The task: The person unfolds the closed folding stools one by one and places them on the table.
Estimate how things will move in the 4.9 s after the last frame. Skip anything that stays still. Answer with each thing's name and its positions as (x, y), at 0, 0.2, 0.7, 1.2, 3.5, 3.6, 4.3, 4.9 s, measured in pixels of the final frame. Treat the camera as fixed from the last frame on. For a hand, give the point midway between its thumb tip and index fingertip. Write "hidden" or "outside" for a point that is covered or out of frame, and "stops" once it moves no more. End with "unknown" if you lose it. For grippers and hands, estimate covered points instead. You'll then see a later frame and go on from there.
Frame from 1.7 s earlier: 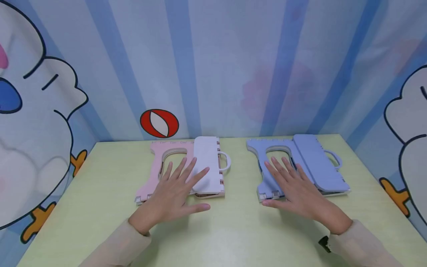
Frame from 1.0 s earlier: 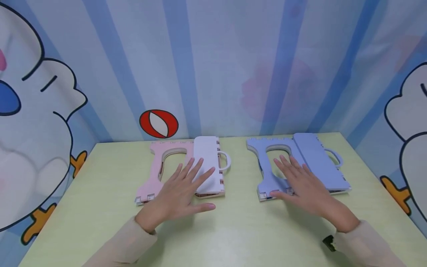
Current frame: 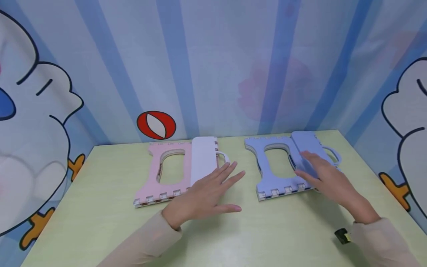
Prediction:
left hand: (240, 185) (246, 186) (258, 191) (268, 193) (275, 187) stops
right hand: (292, 160) (299, 158) (313, 154) (323, 154) (329, 149) unknown

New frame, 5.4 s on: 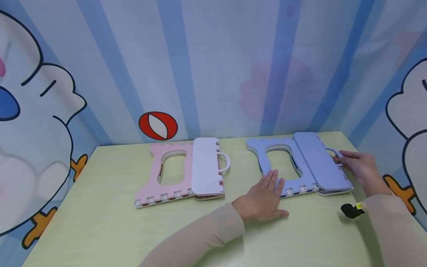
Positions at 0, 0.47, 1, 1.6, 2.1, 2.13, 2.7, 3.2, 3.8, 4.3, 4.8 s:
blue folding stool: (300, 165) (300, 164) (301, 162) (302, 160) (303, 156) (305, 154) (303, 153) (303, 152) (303, 149) (302, 146) (300, 144)
right hand: (325, 152) (325, 152) (328, 148) (330, 144) (330, 139) (330, 138) (333, 133) (334, 129) (332, 122) (333, 117) (329, 111)

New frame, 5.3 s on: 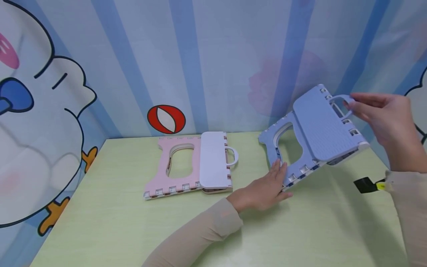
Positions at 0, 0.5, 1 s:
right hand: (338, 99) (330, 94) (320, 92)

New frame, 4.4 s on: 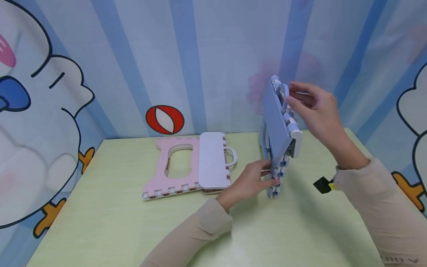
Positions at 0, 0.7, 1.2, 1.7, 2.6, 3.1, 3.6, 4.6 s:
right hand: (282, 95) (294, 105) (293, 129) (282, 149) (275, 162) stops

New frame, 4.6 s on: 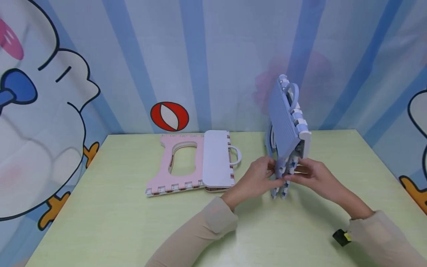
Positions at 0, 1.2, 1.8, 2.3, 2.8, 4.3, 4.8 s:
right hand: (281, 163) (283, 163) (286, 163) (287, 163) (288, 164) stops

